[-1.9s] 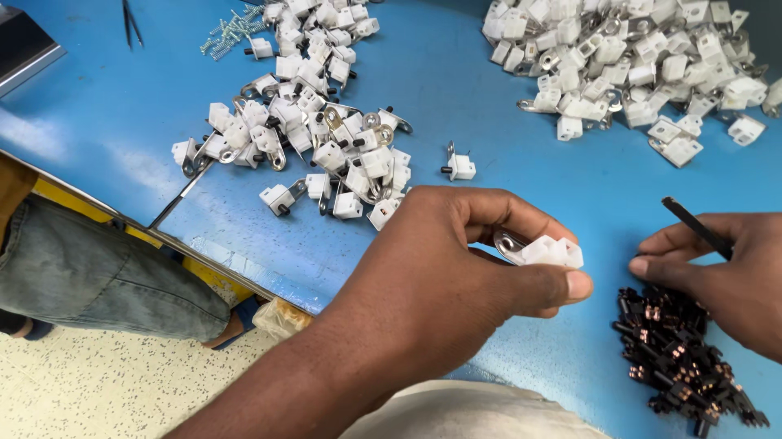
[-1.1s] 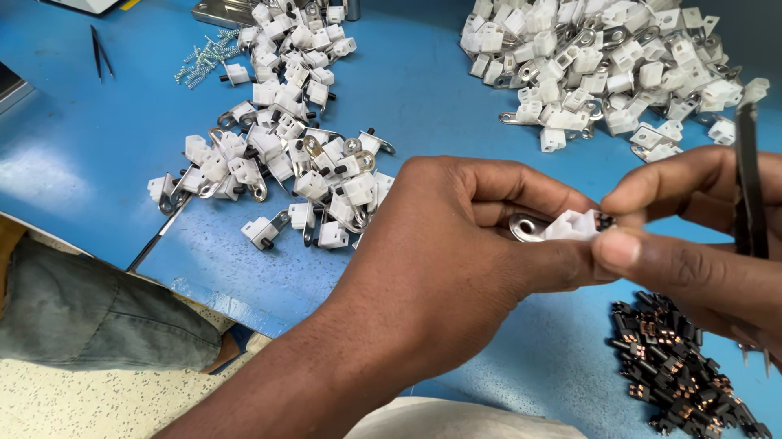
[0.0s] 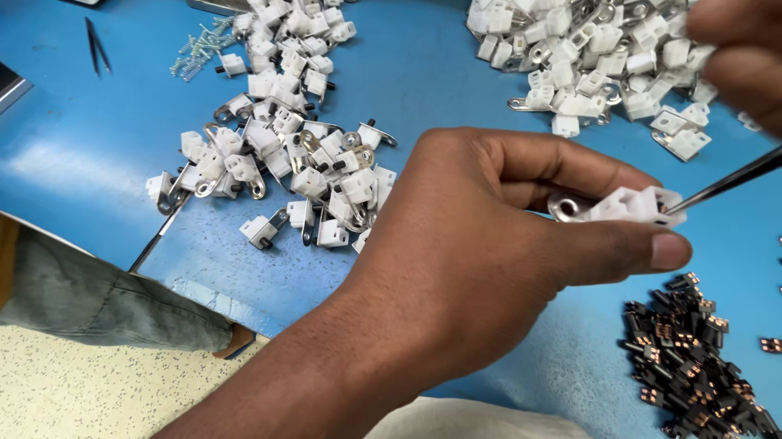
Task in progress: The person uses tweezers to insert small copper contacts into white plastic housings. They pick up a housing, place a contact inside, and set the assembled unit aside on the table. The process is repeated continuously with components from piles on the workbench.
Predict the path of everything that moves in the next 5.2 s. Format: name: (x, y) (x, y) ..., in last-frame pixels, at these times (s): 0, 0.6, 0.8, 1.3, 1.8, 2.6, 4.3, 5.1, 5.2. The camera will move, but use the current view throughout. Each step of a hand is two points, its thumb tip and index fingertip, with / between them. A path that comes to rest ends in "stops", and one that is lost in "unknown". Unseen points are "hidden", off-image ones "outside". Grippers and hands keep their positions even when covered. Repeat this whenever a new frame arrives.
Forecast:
metal tweezers: (731, 180) (618, 124) (600, 115) (652, 132) (727, 222) (688, 199) outside (765, 120) (739, 179)
white housing with metal tab: (623, 207) (407, 150) (345, 149) hidden hidden hidden hidden hidden hidden
white housing with metal tab: (566, 124) (566, 124) (566, 123) (584, 171) (729, 423) (637, 340) outside (560, 159) (459, 164)
left hand: (676, 252)/(640, 226) (439, 169)/(420, 173) (375, 149)/(346, 154) (575, 215)/(559, 141) (689, 392)/(640, 358) (619, 334)/(585, 284) (718, 279)/(668, 244) (588, 204)/(576, 188) (483, 163)/(470, 164)
right hand: (694, 69)/(658, 25) (603, 135)/(622, 105) (569, 149)/(591, 115) (593, 161)/(608, 183) (652, 245)/(680, 256) (629, 227)/(639, 228) outside (735, 76)/(708, 75) (671, 77)/(665, 67)

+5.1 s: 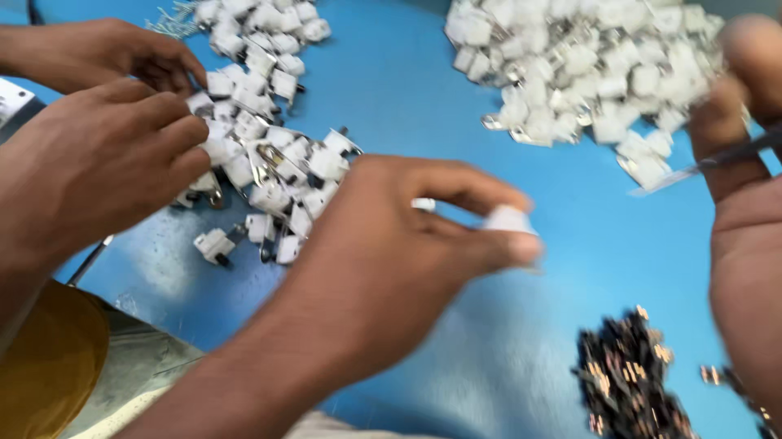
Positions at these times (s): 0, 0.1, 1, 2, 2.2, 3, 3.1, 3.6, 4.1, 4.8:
metal tweezers: (721, 159) (694, 210) (717, 334) (664, 258) (653, 256) (647, 241) (657, 244) (610, 252) (615, 245) (689, 235)
white housing with metal tab: (510, 226) (421, 205) hidden hidden hidden hidden hidden hidden hidden hidden
white housing with metal tab: hidden hidden (496, 323) (485, 277) (476, 282) (488, 254) (478, 215) (522, 235) (516, 242) (519, 219)
black plunger with copper contact: hidden hidden hidden hidden hidden (573, 260) (573, 260) (560, 261) (554, 246) (539, 212)
left hand: (548, 242)/(539, 221) (450, 186)/(439, 183) (517, 361)/(510, 321) (511, 314)/(499, 281) (499, 319)/(489, 283) (506, 287)/(496, 250) (499, 243)/(499, 202) (550, 253)/(550, 245) (551, 278)/(533, 252) (548, 244)/(527, 225)
right hand: (697, 114)/(673, 108) (639, 106)/(634, 94) (616, 348)/(629, 333) (608, 284)/(643, 298) (590, 285)/(628, 292) (600, 272)/(607, 253) (605, 273)/(616, 253) (565, 273)/(586, 273) (571, 273)/(581, 264) (646, 221)/(626, 227)

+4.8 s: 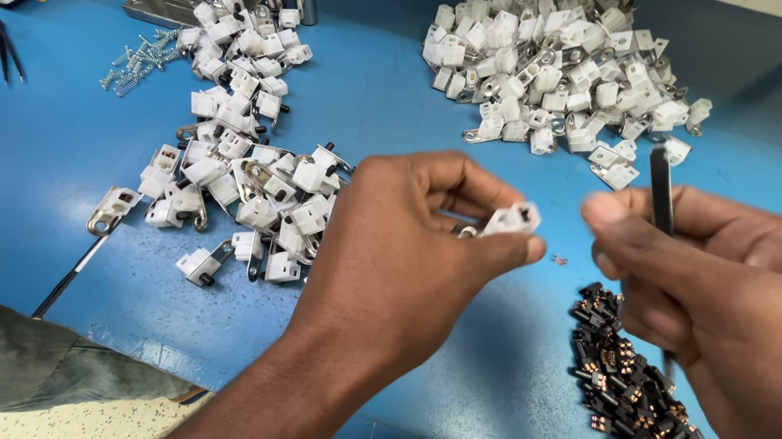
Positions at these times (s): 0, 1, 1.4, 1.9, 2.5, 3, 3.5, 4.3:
metal tweezers: (663, 232) (662, 258) (661, 265) (640, 262) (632, 260) (705, 222) (686, 215) (525, 166)
white housing with metal tab: (507, 222) (431, 219) hidden hidden hidden hidden hidden hidden
black plastic plunger: hidden hidden hidden hidden (511, 246) (549, 237) (546, 250) (450, 235)
small copper contact: (558, 259) (558, 259) (558, 259) (558, 259) (577, 259) (555, 220) hidden hidden
left hand: (537, 244)/(515, 228) (459, 240)/(455, 220) (367, 164)/(360, 125) (570, 276)/(569, 239) (514, 259)/(521, 245) (538, 245)/(535, 231) (530, 262)/(540, 231) (413, 270)/(403, 234)

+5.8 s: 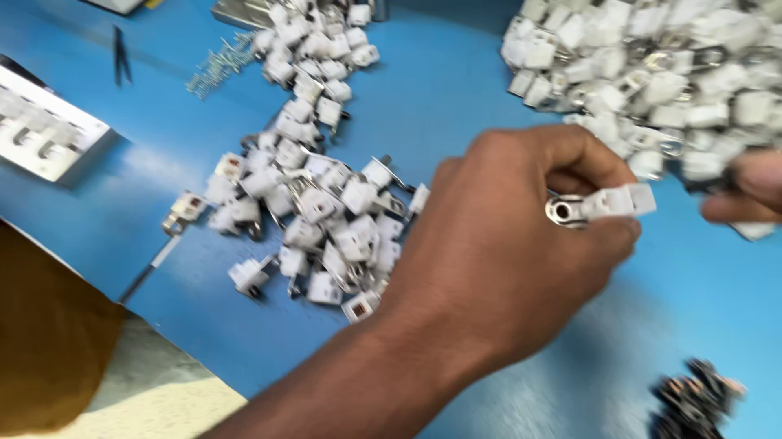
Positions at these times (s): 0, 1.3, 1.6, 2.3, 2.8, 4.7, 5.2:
metal tweezers: hidden (777, 301) (778, 310) (779, 320) outside hidden outside
white housing with metal tab: (607, 204) (653, 301) (448, 196) hidden hidden hidden hidden
white housing with metal tab: (755, 221) (755, 221) (755, 221) (599, 337) (612, 308) (522, 229) hidden
white housing with metal tab: (737, 198) (737, 198) (737, 198) (737, 198) (737, 198) (737, 198) (714, 208)
left hand: (631, 232)/(616, 198) (667, 355)/(644, 312) (498, 228)/(478, 205) (613, 389)/(593, 366) (634, 374)/(611, 341) (524, 257)/(529, 240) (424, 185)/(411, 120)
right hand: (694, 170)/(701, 167) outside/(714, 213) outside (697, 338)/(713, 332) (712, 292)/(727, 296) outside (752, 250)/(745, 243)

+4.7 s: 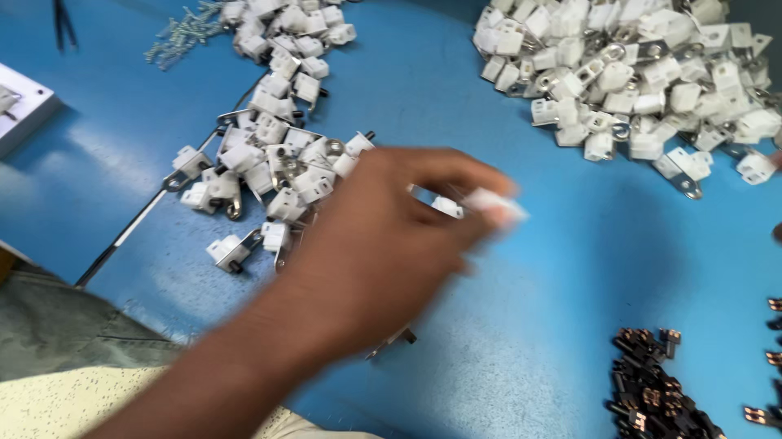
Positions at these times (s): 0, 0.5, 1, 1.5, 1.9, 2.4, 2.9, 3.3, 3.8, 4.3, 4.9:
metal tweezers: hidden (754, 193) (741, 298) (723, 293) outside (584, 169) (471, 164) (453, 198) (435, 187) (427, 173) (414, 165)
white housing with metal tab: (674, 169) (657, 183) (545, 330) (591, 310) (617, 304) outside (439, 373) (428, 426) (401, 406) (392, 369) (372, 361)
black plunger with copper contact: hidden hidden (658, 327) (631, 275) (601, 217) (493, 313) hidden hidden hidden hidden hidden
left hand: (502, 225)/(503, 212) (407, 160)/(393, 97) (574, 351)/(548, 293) (594, 311)/(571, 255) (607, 300)/(591, 267) (498, 346)/(497, 307) outside/(443, 437) outside outside outside outside/(364, 425)
right hand: (748, 167)/(748, 173) (680, 226)/(674, 221) (661, 308)/(696, 323) (659, 315)/(683, 318) (645, 246)/(649, 225) (508, 234)/(513, 188) (465, 253)/(469, 220) (446, 277)/(447, 248) (429, 267)/(427, 236) (425, 252)/(424, 224) (411, 245)/(408, 215)

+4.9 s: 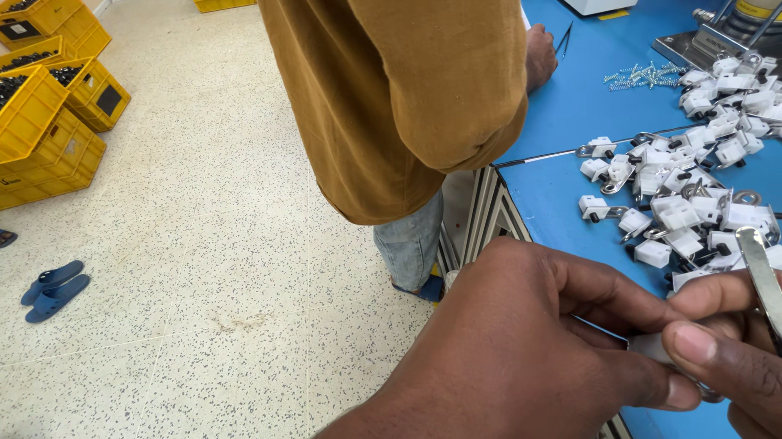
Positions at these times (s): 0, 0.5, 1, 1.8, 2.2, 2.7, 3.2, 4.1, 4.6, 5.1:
metal tweezers: (761, 278) (767, 258) (778, 254) outside outside outside outside outside outside outside
white housing with metal tab: (651, 349) (651, 325) (655, 321) (680, 334) (695, 334) (689, 332) (694, 328) (691, 314) outside outside
left hand: (690, 386)/(678, 352) (676, 359)/(668, 317) (671, 348)/(661, 309) (710, 360)/(696, 317) (735, 358)/(713, 322) (726, 357)/(702, 319) (730, 342)/(712, 308) (713, 312)/(701, 284) outside outside
right hand: (685, 338)/(699, 315) (689, 316)/(701, 296) (698, 313)/(712, 296) (728, 330)/(744, 314) (737, 328)/(750, 310) (730, 327)/(743, 308) (738, 328)/(756, 313) (731, 320)/(748, 306) outside outside

